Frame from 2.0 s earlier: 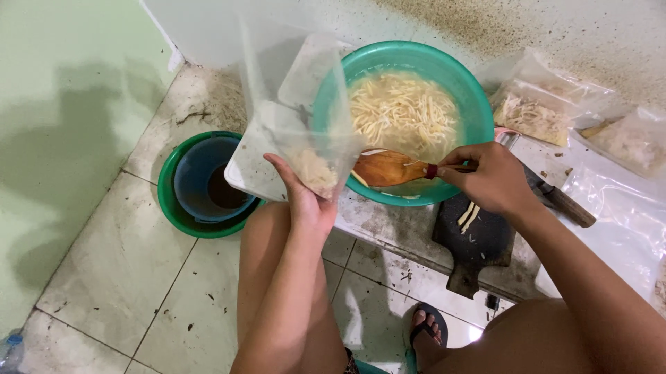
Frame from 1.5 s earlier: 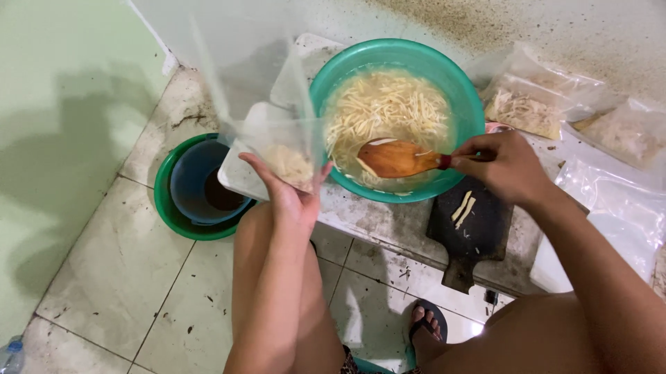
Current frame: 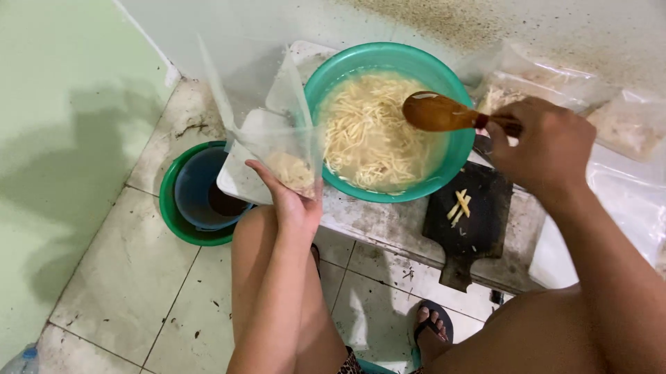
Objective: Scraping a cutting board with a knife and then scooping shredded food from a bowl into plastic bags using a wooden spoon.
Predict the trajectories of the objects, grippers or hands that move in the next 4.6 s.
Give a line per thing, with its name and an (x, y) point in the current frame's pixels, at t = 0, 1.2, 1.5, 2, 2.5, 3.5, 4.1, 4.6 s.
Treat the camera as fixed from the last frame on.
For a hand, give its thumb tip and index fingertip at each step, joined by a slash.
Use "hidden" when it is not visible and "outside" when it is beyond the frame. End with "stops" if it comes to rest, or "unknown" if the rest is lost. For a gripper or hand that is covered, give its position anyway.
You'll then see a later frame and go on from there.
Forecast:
wooden spoon: (466, 118) (463, 127) (456, 151) (444, 150) (438, 147) (424, 141) (405, 157) (391, 159)
clear plastic bag with shredded food: (271, 130) (276, 121) (279, 120) (278, 120) (282, 117) (288, 119) stops
left hand: (247, 167)/(284, 141) (244, 168)/(277, 144) (247, 166)/(283, 142) (246, 167)/(282, 142) (251, 165)/(287, 140) (252, 163)/(292, 141) (243, 153)/(285, 137) (248, 153)/(288, 138)
right hand: (498, 121)/(500, 112) (500, 115)/(499, 120) (490, 136)/(489, 138) (470, 153)/(476, 147) (475, 131)/(472, 139) (450, 135)/(453, 137) (432, 158)/(433, 157) (412, 163)/(415, 156)

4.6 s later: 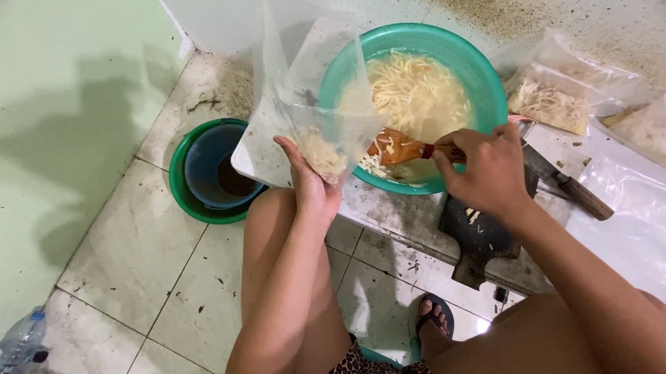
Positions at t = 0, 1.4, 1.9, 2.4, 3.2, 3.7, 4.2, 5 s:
wooden spoon: (416, 150) (416, 147) (414, 145) (417, 143) (458, 128) (515, 122) (521, 136) (533, 129)
clear plastic bag with shredded food: (314, 102) (282, 95) (263, 96) (216, 105) (302, 92) (341, 101) (350, 103) (358, 113)
left hand: (271, 133)/(310, 120) (246, 131)/(286, 121) (239, 142)/(276, 125) (256, 151)/(285, 141) (260, 131)/(300, 110) (286, 131)/(307, 135) (304, 134)/(308, 129) (295, 131)/(309, 139)
right hand: (439, 156)/(442, 149) (444, 153)/(444, 152) (439, 147)/(441, 146) (443, 148)/(445, 142) (487, 135)/(484, 135) (547, 130)/(554, 125) (556, 144)/(564, 140) (569, 143)/(578, 135)

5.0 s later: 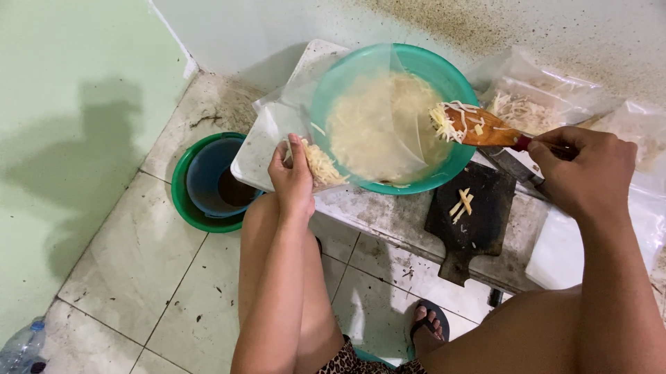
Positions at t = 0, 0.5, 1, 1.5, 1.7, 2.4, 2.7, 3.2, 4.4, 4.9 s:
wooden spoon: (508, 136) (515, 133) (534, 129) (442, 152) (411, 149) (403, 154) (394, 167) (390, 177) (383, 181) (418, 159)
clear plastic bag with shredded food: (349, 123) (352, 123) (352, 123) (394, 155) (381, 144) (387, 149) (393, 159) (386, 160) (371, 156) (372, 143)
left hand: (292, 139)/(305, 147) (294, 138)/(306, 144) (295, 142)/(303, 146) (311, 167)/(338, 180) (309, 170)/(338, 177) (309, 170)/(327, 185) (309, 174)/(337, 176) (304, 174)/(336, 164) (306, 166)/(329, 168) (305, 164)/(324, 172)
right hand: (539, 147)/(547, 141) (547, 146)/(555, 137) (567, 145)/(564, 136) (482, 159)/(479, 133) (453, 153)/(456, 129) (444, 154)/(453, 127) (431, 159)/(443, 136) (431, 179)/(436, 155) (424, 188)/(423, 162) (476, 154)/(474, 143)

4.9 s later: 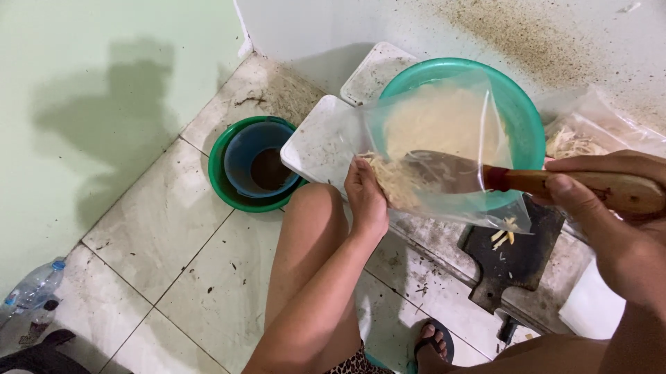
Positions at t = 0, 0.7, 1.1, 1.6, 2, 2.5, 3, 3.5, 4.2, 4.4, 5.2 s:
wooden spoon: (489, 178) (488, 180) (473, 186) (482, 181) (493, 176) (519, 174) (506, 169) (499, 169) (479, 158) (465, 164) (489, 185)
clear plastic bag with shredded food: (433, 154) (448, 158) (445, 161) (446, 159) (445, 157) (450, 163) (449, 164) (449, 165) (453, 168) (454, 171) (434, 155)
left hand: (361, 162)/(377, 174) (369, 162)/(383, 172) (368, 162)/(381, 170) (369, 162)/(382, 170) (370, 161)/(381, 174) (375, 161)/(386, 171) (375, 161)/(384, 172) (376, 162)/(386, 171) (378, 163)/(389, 173) (379, 164)/(390, 174) (362, 159)/(377, 172)
right hand: (558, 182)/(555, 172) (537, 191)/(548, 169) (522, 196)/(528, 176) (531, 189)/(538, 173) (574, 174)/(562, 178) (617, 167)/(609, 153) (596, 158)/(576, 153) (580, 156)/(575, 149) (546, 157)/(557, 147) (516, 165)/(530, 153) (548, 179)/(554, 169)

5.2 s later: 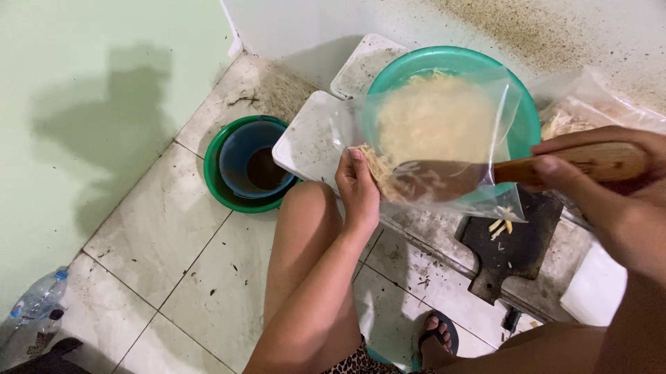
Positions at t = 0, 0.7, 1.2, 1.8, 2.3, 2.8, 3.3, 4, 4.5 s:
wooden spoon: (485, 175) (486, 184) (503, 168) (569, 153) (518, 129) (514, 133) (534, 97) (485, 131) (507, 162)
clear plastic bag with shredded food: (429, 145) (442, 154) (430, 140) (359, 111) (327, 102) (320, 117) (335, 105) (323, 107) (317, 98)
left hand: (355, 152)/(371, 166) (363, 155)/(371, 160) (354, 149)/(367, 154) (313, 130)/(348, 128) (325, 139)/(348, 136) (308, 135)/(356, 132) (320, 129)/(357, 129) (312, 132)/(357, 135) (317, 130)/(344, 127)
right hand: (545, 167)/(551, 156) (529, 178)/(536, 162) (570, 177)/(568, 151) (644, 155)/(647, 149) (551, 134)/(554, 121) (543, 129)/(556, 131) (558, 95)/(572, 101) (506, 128)/(523, 131) (538, 160)/(548, 165)

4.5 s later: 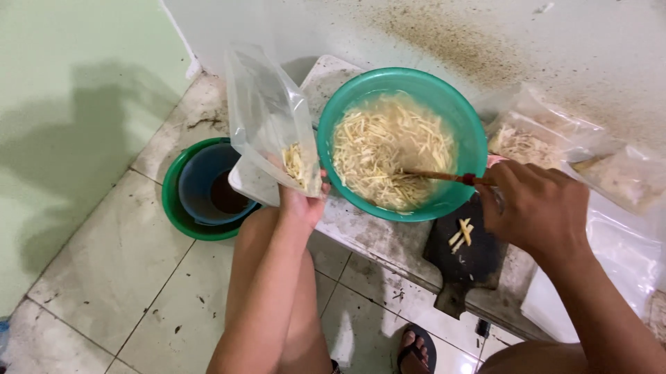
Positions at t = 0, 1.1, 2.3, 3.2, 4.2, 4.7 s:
wooden spoon: (458, 178) (450, 162) (483, 175) (446, 174) (433, 183) (446, 170)
clear plastic bag with shredded food: (273, 125) (287, 126) (283, 118) (284, 118) (294, 119) (299, 120)
right hand: (486, 175)/(495, 180) (470, 163)/(477, 161) (522, 161)/(522, 161) (485, 159)/(484, 160) (475, 174)/(472, 173) (496, 165)/(492, 167)

